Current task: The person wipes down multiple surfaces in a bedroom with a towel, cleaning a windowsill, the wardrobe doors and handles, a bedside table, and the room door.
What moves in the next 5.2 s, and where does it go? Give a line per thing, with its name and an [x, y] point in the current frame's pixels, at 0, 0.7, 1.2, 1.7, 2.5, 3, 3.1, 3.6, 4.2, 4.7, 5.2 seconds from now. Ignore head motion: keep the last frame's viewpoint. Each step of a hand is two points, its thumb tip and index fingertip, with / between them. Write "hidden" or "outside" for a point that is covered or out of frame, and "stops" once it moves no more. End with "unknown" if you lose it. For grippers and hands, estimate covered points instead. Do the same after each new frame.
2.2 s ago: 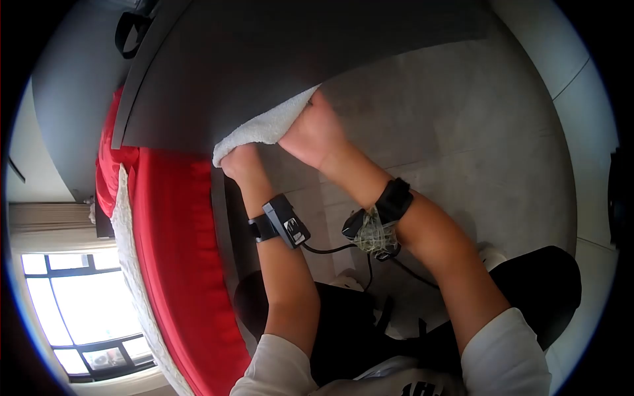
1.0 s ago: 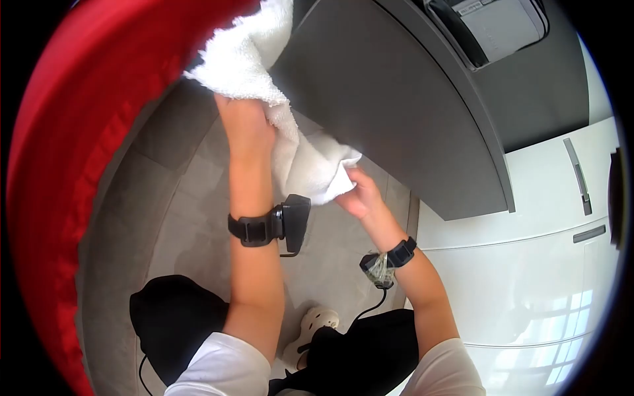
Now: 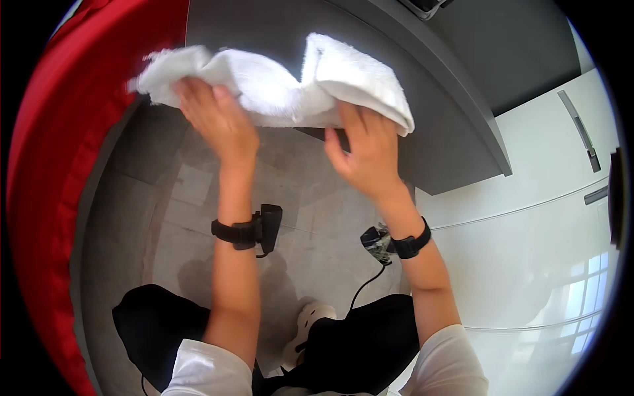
white towel: [282, 91] [312, 102] [314, 129] [311, 119] [360, 28] outside outside [353, 48] hidden hidden hidden
left hand: [229, 87]/[200, 66] [301, 114]/[277, 89] [324, 144]/[280, 107] [312, 121]/[294, 102] outside outside outside [253, 15]/[271, 11] unknown
right hand: [334, 132]/[334, 94] [341, 132]/[335, 104] [341, 129]/[352, 106] [321, 135]/[318, 113] [451, 63]/[453, 63] [379, 26]/outside [417, 28]/[408, 9] [403, 85]/[409, 77] unknown

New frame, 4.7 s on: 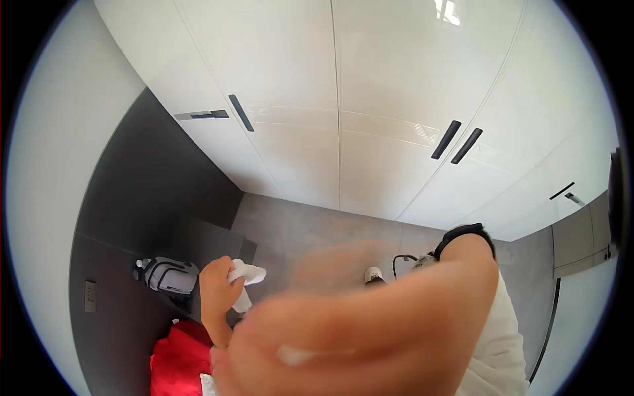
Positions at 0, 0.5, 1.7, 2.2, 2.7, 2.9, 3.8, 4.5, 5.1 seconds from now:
white towel: [248, 277] [347, 237] [421, 167] [431, 177] [441, 186] [438, 193] [435, 196] [435, 200] [478, 160]
left hand: [237, 276]/[230, 273] [314, 260]/[308, 253] unknown
right hand: [306, 344]/[258, 379] [557, 182]/[570, 159] [432, 178]/[426, 168] unknown

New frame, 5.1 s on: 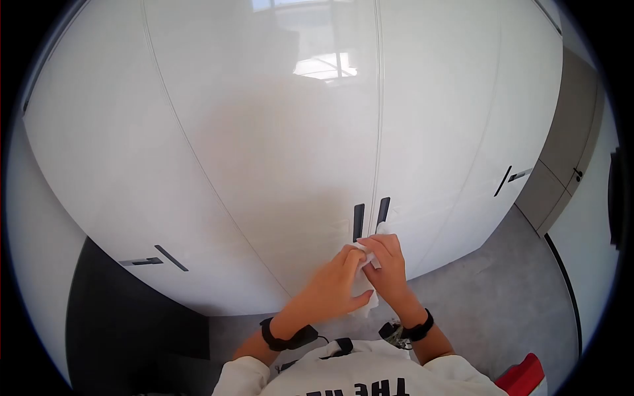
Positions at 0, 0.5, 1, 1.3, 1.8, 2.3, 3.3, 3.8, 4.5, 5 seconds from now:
white towel: [369, 272] [345, 271] [315, 280] [275, 286] [230, 307] [256, 309] [258, 311] [275, 278] [291, 278] [274, 223]
left hand: [367, 288]/[365, 262] [336, 263]/[332, 256] [275, 290]/[278, 281] [228, 274]/[232, 265] [210, 290]/[212, 281] [217, 300]/[217, 290] [231, 298]/[228, 285] [255, 263]/[249, 255] [230, 281]/[234, 277] [189, 217]/[189, 204]
right hand: [369, 260]/[361, 243] [358, 253]/[354, 245] [367, 241]/[362, 231] [309, 257]/[283, 244] [249, 331]/[219, 332] [339, 323]/[309, 334] [355, 283]/[338, 256] [304, 280]/[305, 268] [359, 234]/[353, 231] [358, 175]/[359, 171]

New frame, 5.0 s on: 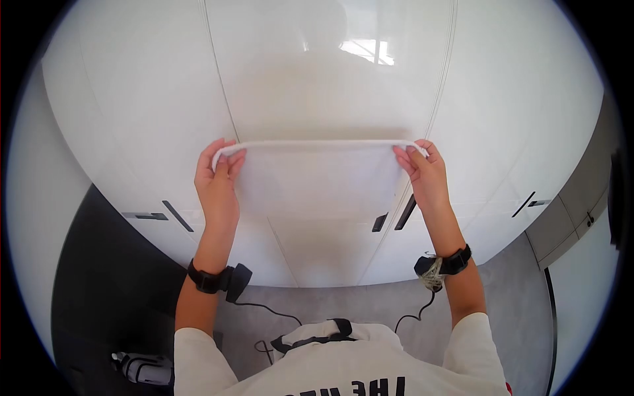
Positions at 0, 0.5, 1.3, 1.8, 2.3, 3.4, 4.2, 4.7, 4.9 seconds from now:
white towel: [319, 178] [298, 5] outside outside [274, 22] outside [278, 29] [301, 29] [327, 39]
left hand: [221, 154]/[225, 141] [271, 12]/outside [265, 26]/[254, 8] [258, 28]/[247, 13] [268, 70]/[258, 63] [255, 32]/[252, 23] [287, 63]/[281, 65] [311, 59]/[299, 72] [341, 81]/[334, 89]
right hand: [412, 148]/[413, 144] [337, 8]/outside outside outside [265, 3]/outside outside [284, 14]/outside [319, 17]/outside [331, 17]/outside

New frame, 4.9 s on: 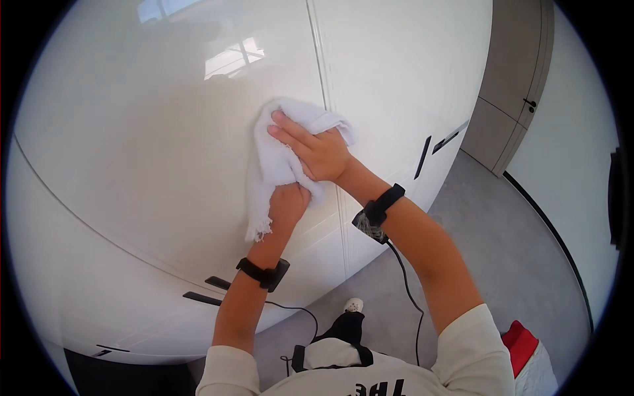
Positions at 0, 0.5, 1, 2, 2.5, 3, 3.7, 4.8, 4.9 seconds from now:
white towel: [282, 158] [320, 146] [530, 325] outside [552, 324] [533, 176] [500, 95] [436, 42] [438, 44]
left hand: [303, 185]/[298, 193] [338, 155]/[332, 134] [514, 337]/[539, 333] unknown
right hand: [297, 149]/[273, 130] [327, 125]/[334, 99] [526, 334]/[530, 322] unknown

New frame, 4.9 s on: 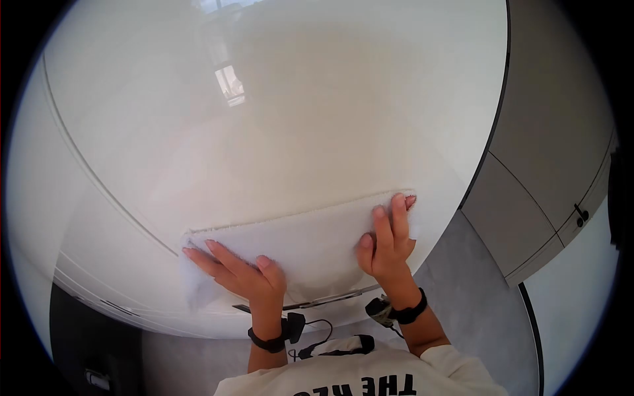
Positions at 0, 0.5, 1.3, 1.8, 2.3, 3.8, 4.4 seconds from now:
white towel: [307, 252] [369, 225] [327, 225] [217, 138] [218, 223] [415, 159] [377, 179]
left hand: [258, 253]/[206, 238] [334, 232]/[291, 205] [293, 215]/[267, 191] [175, 137]/[137, 97] [199, 220]/[167, 195] [380, 161]/[367, 117] [341, 193]/[331, 155]
right hand: [370, 233]/[371, 206] [422, 220]/[443, 191] [366, 218]/[380, 186] [325, 121]/[319, 68] [275, 204]/[267, 171] [461, 150]/[470, 120] [411, 163]/[414, 122]

